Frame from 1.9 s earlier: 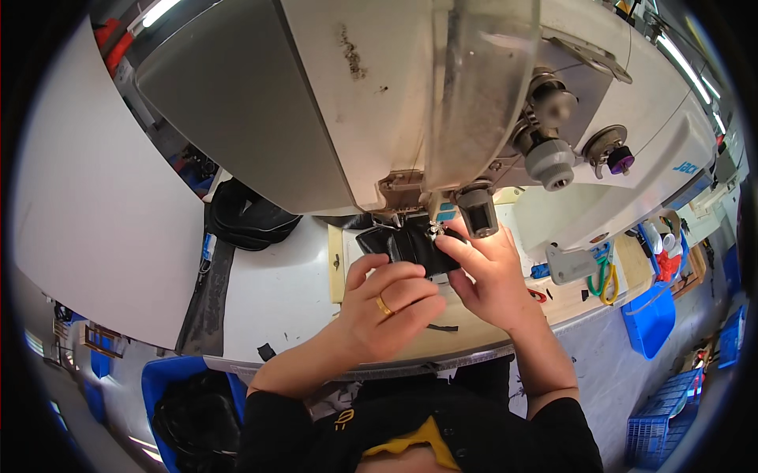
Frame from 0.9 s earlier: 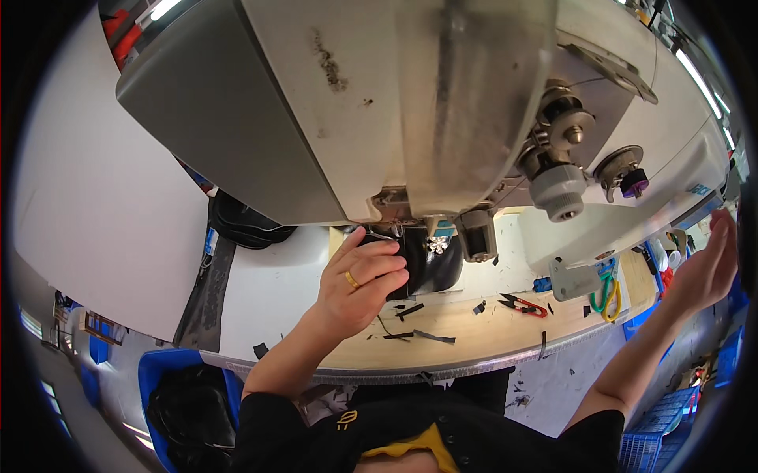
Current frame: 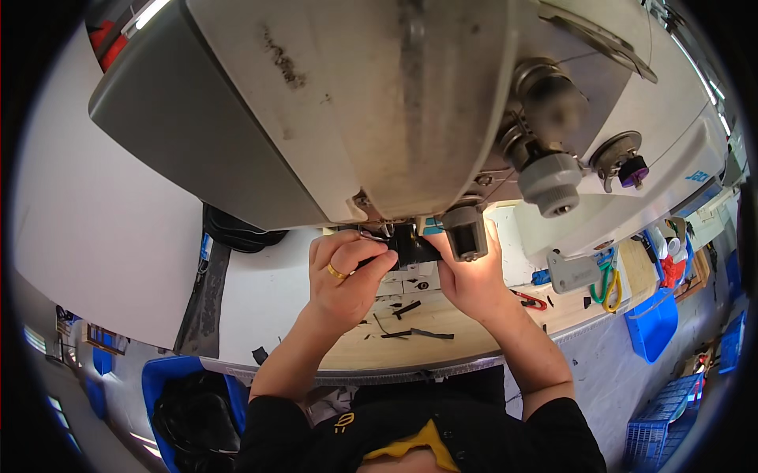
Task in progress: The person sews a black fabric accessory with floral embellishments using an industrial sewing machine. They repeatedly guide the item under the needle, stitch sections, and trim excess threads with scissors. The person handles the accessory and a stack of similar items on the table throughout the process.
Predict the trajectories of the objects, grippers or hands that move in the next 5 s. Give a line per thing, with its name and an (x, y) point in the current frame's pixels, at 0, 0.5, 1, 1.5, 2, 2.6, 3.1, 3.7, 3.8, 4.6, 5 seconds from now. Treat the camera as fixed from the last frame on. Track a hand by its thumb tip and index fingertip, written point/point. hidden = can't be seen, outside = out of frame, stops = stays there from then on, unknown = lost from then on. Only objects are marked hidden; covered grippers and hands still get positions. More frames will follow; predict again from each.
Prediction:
black shoe upper with flower ornaments: (410, 247) (409, 243) (390, 237) (257, 213) (254, 202) (231, 213) (226, 228) stops
black shoe upper with flower ornaments: hidden hidden hidden hidden (322, 209) (322, 209) (328, 250) (368, 359) (359, 370) (400, 300) (404, 296)
left hand: (381, 265)/(392, 256) (376, 258)/(387, 251) (362, 233)/(361, 225) (269, 155)/(269, 156) (227, 202)/(213, 206) (223, 197)/(204, 191) (372, 238)/(367, 226) (362, 294)/(354, 267) (372, 306)/(368, 280) (372, 283)/(392, 275) (370, 280)/(391, 274)
right hand: (441, 255)/(429, 227) (448, 244)/(436, 223) (450, 229)/(437, 213) (476, 228)/(473, 211) (478, 280)/(473, 263) (471, 279)/(466, 272) (463, 280)/(462, 273) (400, 299)/(394, 281) (402, 305)/(391, 289) (449, 279)/(426, 256) (447, 279)/(425, 255)

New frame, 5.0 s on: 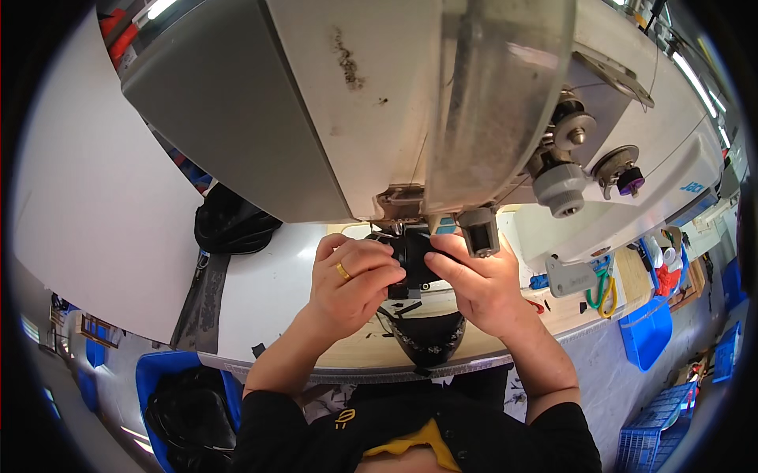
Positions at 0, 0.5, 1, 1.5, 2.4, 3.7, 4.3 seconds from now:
black shoe upper with flower ornaments: (420, 290) (413, 290) (423, 296) (430, 299) (430, 298) (377, 258) (401, 252)
left hand: (376, 279)/(399, 273) (383, 280)/(400, 274) (387, 266)/(400, 256) (392, 260)/(395, 249) (382, 243)/(381, 235) (340, 223)/(341, 210) (392, 286)/(402, 274)
right hand: (451, 280)/(431, 256) (447, 277)/(430, 255) (452, 255)/(431, 238) (453, 246)/(441, 232) (453, 235)/(445, 231) (414, 262)/(415, 230) (444, 267)/(427, 244)

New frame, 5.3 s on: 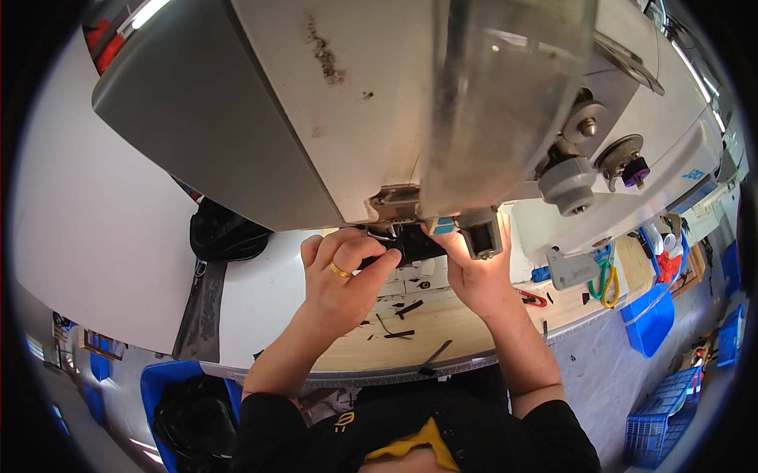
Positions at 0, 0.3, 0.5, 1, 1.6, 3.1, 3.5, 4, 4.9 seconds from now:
black shoe upper with flower ornaments: (412, 245) (413, 240) (414, 241) (400, 229) (257, 202) (241, 218) stops
black shoe upper with flower ornaments: hidden hidden hidden hidden (350, 142) (460, 289) (479, 310) (493, 314) (463, 348)
left hand: (382, 265)/(395, 253) (381, 258)/(394, 250) (380, 255)/(392, 252) (369, 230)/(367, 234) (203, 210)/(200, 210) (328, 259)/(326, 254) (396, 312)/(392, 298) (459, 291)/(447, 261) (440, 327)/(437, 326)
right hand: (457, 239)/(429, 224) (451, 244)/(440, 223) (449, 243)/(438, 225) (453, 229)/(444, 218) (479, 241)/(471, 225) (510, 326)/(501, 317) (475, 383)/(475, 372) (493, 263)/(505, 236) (605, 279)/(617, 267)

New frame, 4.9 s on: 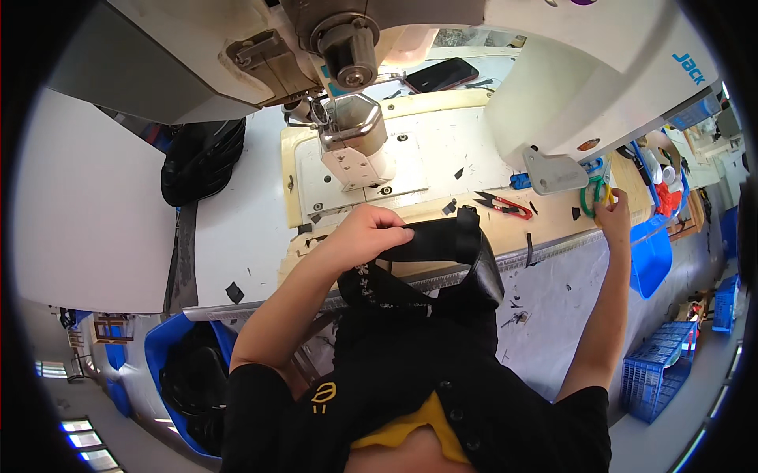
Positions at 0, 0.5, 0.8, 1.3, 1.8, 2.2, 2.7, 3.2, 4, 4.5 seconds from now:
black shoe upper with flower ornaments: (429, 258) (431, 263) (430, 254) (434, 308) (435, 309) stops
green and yellow handled scissors: (599, 189) (610, 195) (600, 242) (505, 248) (503, 262) (503, 268) (501, 265) (494, 265) (482, 263) (483, 263)
left hand: (409, 238)/(405, 238) (411, 263)/(412, 236) (399, 224)/(404, 222) (407, 285)/(423, 276) (416, 293)/(436, 282) (414, 299)/(438, 286) (415, 297)/(433, 281) (416, 301)/(433, 287) (413, 308)/(435, 295) (412, 309)/(435, 297)
right hand: (600, 200)/(613, 189) (604, 209)/(620, 194) (577, 252)/(604, 209) (528, 262)/(503, 235) (527, 271)/(501, 250) (533, 280)/(508, 260) (526, 269)/(501, 253) (523, 265)/(497, 254) (508, 260)/(482, 252) (512, 257)/(480, 252)

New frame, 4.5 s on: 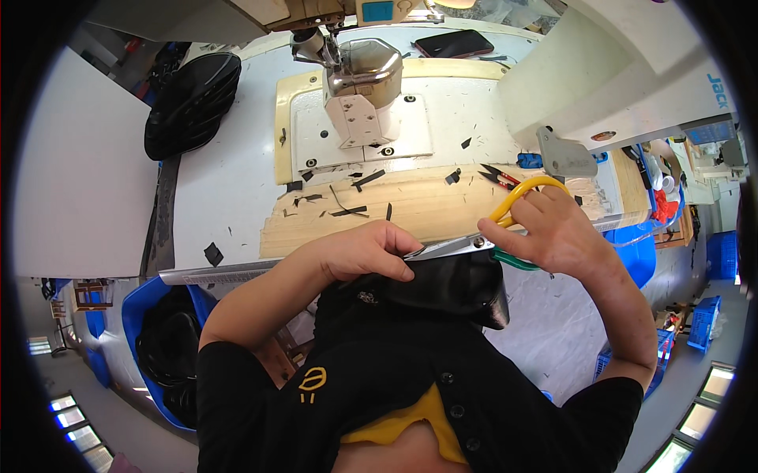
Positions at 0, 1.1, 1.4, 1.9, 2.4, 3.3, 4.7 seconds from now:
black shoe upper with flower ornaments: (438, 287) (430, 223) (408, 219) (372, 218) (360, 211) (371, 150) (393, 150)
green and yellow handled scissors: (491, 238) (619, 208) (612, 182) stops
left hand: (406, 282)/(431, 270) (388, 215)/(384, 208) (365, 198)/(364, 185) (356, 191)/(347, 155) (339, 220)/(340, 216) (326, 127)/(341, 123) (334, 116)/(343, 100)
right hand: (515, 236)/(485, 226) (613, 208)/(630, 200) (623, 181)/(631, 179) (409, 204)/(399, 176) (402, 201)/(371, 174) (411, 119)/(379, 92) (417, 100)/(397, 74)

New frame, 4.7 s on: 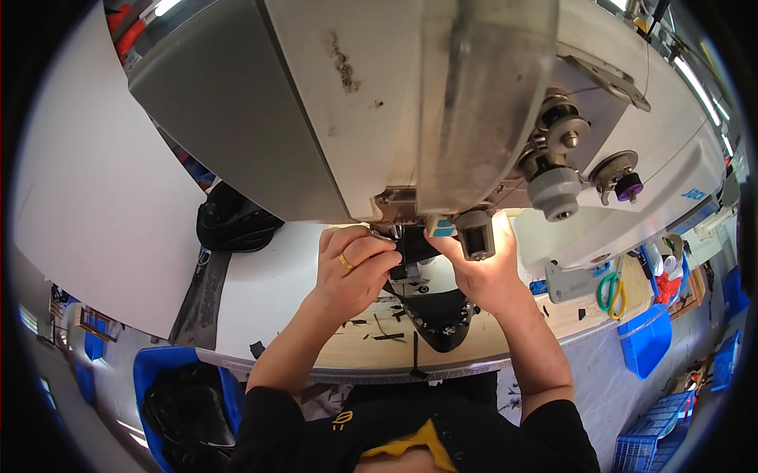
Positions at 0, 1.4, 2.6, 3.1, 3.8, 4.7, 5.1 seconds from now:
black shoe upper with flower ornaments: (434, 298) (433, 302) (382, 266) (385, 268) (385, 265) (397, 253) (404, 250)
left hand: (388, 264)/(399, 258) (394, 248)/(392, 243) (362, 231)/(358, 230) (342, 230)/(343, 232) (378, 237)/(385, 225) (383, 281)/(394, 275) (390, 276)/(401, 266)
right hand: (453, 258)/(440, 238) (458, 243)/(447, 226) (427, 254)/(417, 237) (413, 258)/(414, 238) (411, 259)/(416, 240) (433, 286)/(418, 266) (435, 278)/(416, 252)

